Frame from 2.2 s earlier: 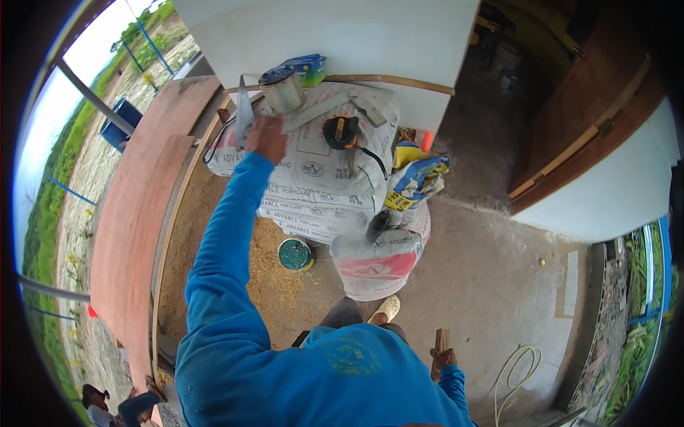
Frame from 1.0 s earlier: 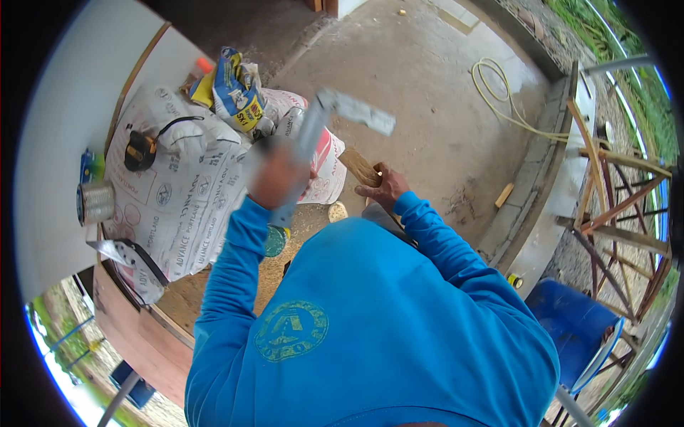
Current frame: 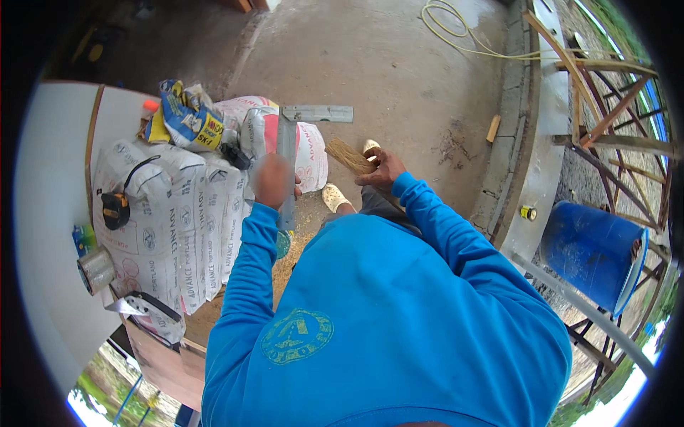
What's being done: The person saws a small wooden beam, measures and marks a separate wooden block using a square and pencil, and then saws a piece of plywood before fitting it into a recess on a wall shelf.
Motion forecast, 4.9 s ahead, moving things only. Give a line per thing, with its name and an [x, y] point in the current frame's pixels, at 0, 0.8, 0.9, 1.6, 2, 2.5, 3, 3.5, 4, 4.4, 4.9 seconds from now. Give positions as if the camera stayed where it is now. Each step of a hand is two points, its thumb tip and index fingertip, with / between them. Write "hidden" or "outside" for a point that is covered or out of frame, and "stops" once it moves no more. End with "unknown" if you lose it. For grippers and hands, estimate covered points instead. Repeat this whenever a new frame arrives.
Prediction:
short wooden beam: [372, 178] [420, 185] [421, 185] [425, 193] [421, 187] [412, 181] [411, 175] [419, 185] [423, 186] [419, 179] [409, 172]
metal try square: [286, 142] [386, 155] [388, 156] [386, 154] [343, 114] [349, 110] [351, 102] [381, 151] [383, 156] [334, 116] [310, 123]
left hand: [287, 156]/[290, 149] [378, 162]/[377, 156] [380, 161]/[379, 158] [381, 168]/[373, 145] [346, 134]/[353, 135] [351, 128]/[355, 136] [349, 123]/[353, 131] [374, 158]/[374, 152] [373, 167]/[373, 156] [343, 152]/[348, 138] [319, 154]/[328, 140]
right hand: [361, 177]/[366, 154] [428, 134]/[403, 153] [431, 140]/[403, 158] [450, 140]/[405, 152] [425, 164]/[397, 153] [411, 157]/[395, 146] [412, 145]/[393, 144] [449, 153]/[403, 157] [438, 158]/[404, 153] [430, 159]/[398, 147] [396, 167]/[389, 135]

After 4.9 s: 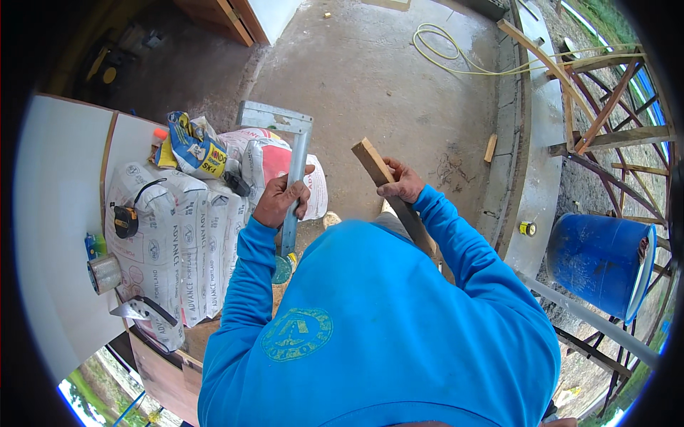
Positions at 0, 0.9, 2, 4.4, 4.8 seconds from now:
short wooden beam: [394, 194] [379, 192] [394, 192] [378, 148] [383, 158]
metal try square: [299, 152] [248, 162] [371, 156] [385, 112] [387, 125]
left hand: [303, 179]/[313, 167] [211, 131]/[249, 128] [348, 188]/[353, 166] unknown
right hand: [380, 189]/[375, 160] [360, 188]/[363, 159] [375, 150]/[371, 162] [376, 124]/[374, 133] [383, 144]/[385, 149]

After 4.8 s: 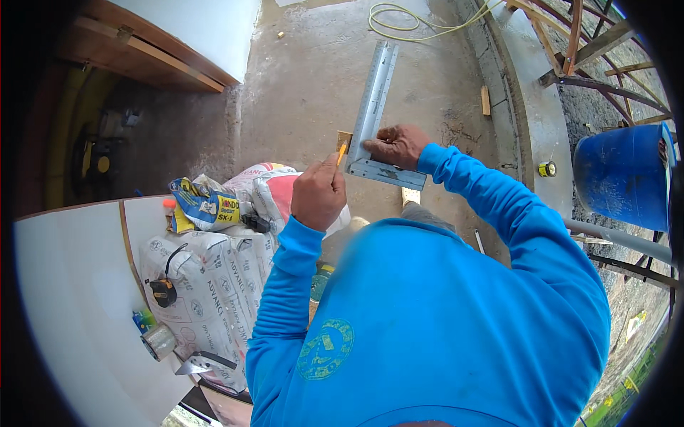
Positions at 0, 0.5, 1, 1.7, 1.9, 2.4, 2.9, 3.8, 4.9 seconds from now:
short wooden beam: [376, 156] [383, 144] [383, 142] [399, 171] [401, 176] [389, 176] [382, 175] [364, 165] [360, 165]
orange pencil: [341, 155] [336, 179] [350, 131] [332, 143] [333, 144] [326, 149] [315, 152] [306, 160] [322, 144]
left hand: [337, 169]/[336, 151] [333, 185]/[333, 174] [347, 149]/[348, 133] [347, 144]/[349, 151] [346, 150]/[348, 160] [342, 154]/[345, 160] [329, 153]/[335, 158] [323, 162]/[326, 159] [317, 152]/[314, 138]
right hand: [370, 142]/[376, 145] [377, 130]/[382, 135] [373, 129]/[380, 134] [366, 126]/[366, 135] [362, 146]/[364, 141] [363, 164]/[353, 142] [354, 163]/[351, 138] [347, 152]/[349, 158] [344, 148]/[340, 144]

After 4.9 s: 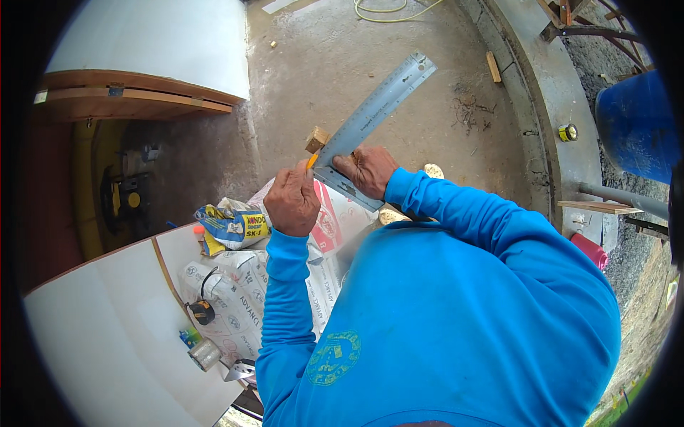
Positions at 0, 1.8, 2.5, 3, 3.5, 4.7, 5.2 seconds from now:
short wooden beam: [358, 171] [385, 178] [389, 183] [368, 171] [364, 162] [398, 157] [404, 151]
metal try square: [355, 130] [373, 130] [367, 132] [368, 134] [190, 257] [211, 331] [211, 331]
orange pencil: [313, 160] [288, 172] hidden hidden hidden hidden hidden
black-handled hand saw: [242, 370] [242, 370] [242, 370] [242, 370] [242, 370] [240, 383] [244, 388]
left hand: [310, 170]/[305, 157] [287, 182]/[286, 175] outside [300, 216]/[272, 202] [254, 264]/[238, 267] [252, 335]/[241, 350] [259, 360]/[250, 377]
right hand: [336, 159]/[336, 153] [355, 149]/[353, 148] [351, 150]/[351, 146] [353, 156]/[356, 153] [332, 167]/[338, 153] [382, 165]/[391, 151] [390, 160]/[398, 147]

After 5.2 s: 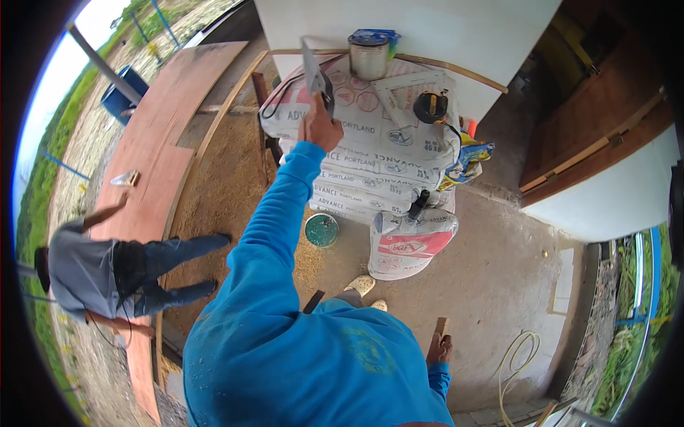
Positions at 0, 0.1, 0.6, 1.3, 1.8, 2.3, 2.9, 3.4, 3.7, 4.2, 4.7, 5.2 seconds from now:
short wooden beam: [436, 342] [435, 337] [365, 245] [241, 165] [219, 118] [235, 102] [262, 119] [264, 120] [272, 124] stops
black-handled hand saw: [315, 77] [297, 85] [190, 176] [168, 192] [166, 145] [167, 135] [189, 133] [205, 121] [214, 121] [221, 117] [225, 119] [227, 119]
left hand: [334, 113]/[316, 86] [307, 117]/[284, 93] [198, 223]/[195, 214] [167, 238]/[162, 223] [161, 177]/[159, 169] [164, 154]/[164, 147] [180, 145]/[183, 140] [189, 136]/[190, 132] [199, 136]/[200, 131] [214, 130]/[214, 130] [219, 135]/[218, 129] [221, 137]/[221, 130]
right hand: [436, 330]/[440, 337] [433, 326]/[439, 330] [357, 247]/[372, 239] [231, 170]/[245, 165] [213, 122]/[218, 115] [228, 104]/[237, 98] [248, 119]/[257, 114] [251, 120]/[259, 120] [261, 124]/[269, 121] [259, 124]/[268, 119] [258, 117]/[266, 123] [256, 115]/[265, 124]

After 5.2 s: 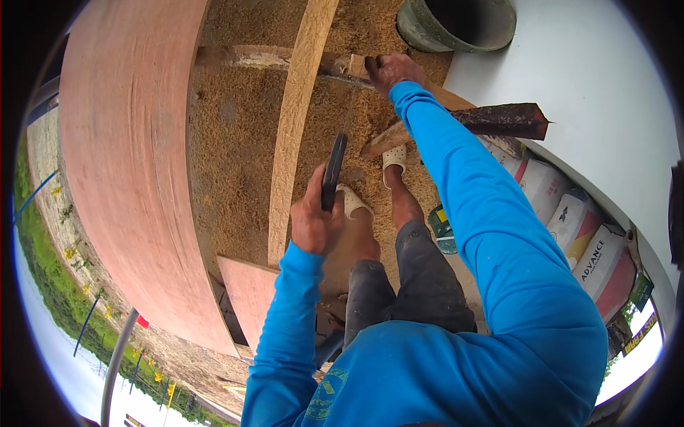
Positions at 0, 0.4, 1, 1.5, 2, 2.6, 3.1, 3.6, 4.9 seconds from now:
short wooden beam: [411, 82] [415, 81] [414, 83] [423, 85] stops
black-handled hand saw: [342, 139] [349, 125] [343, 120] [341, 156] [340, 175] [348, 149] [346, 139] [351, 120] [347, 135]
left hand: [339, 189]/[326, 160] [342, 177]/[331, 145] [337, 164]/[327, 134] [334, 205]/[322, 176] [333, 218]/[322, 189] [341, 199]/[329, 169] [338, 186]/[327, 156] [347, 166]/[334, 135] [336, 183]/[328, 154]
right hand: [369, 55]/[384, 69] [376, 57]/[388, 64] [369, 58]/[380, 62] [378, 56]/[388, 61] [379, 55]/[389, 58] [382, 84]/[396, 62] [377, 87]/[388, 64] [376, 87]/[390, 64] [382, 89]/[395, 65]

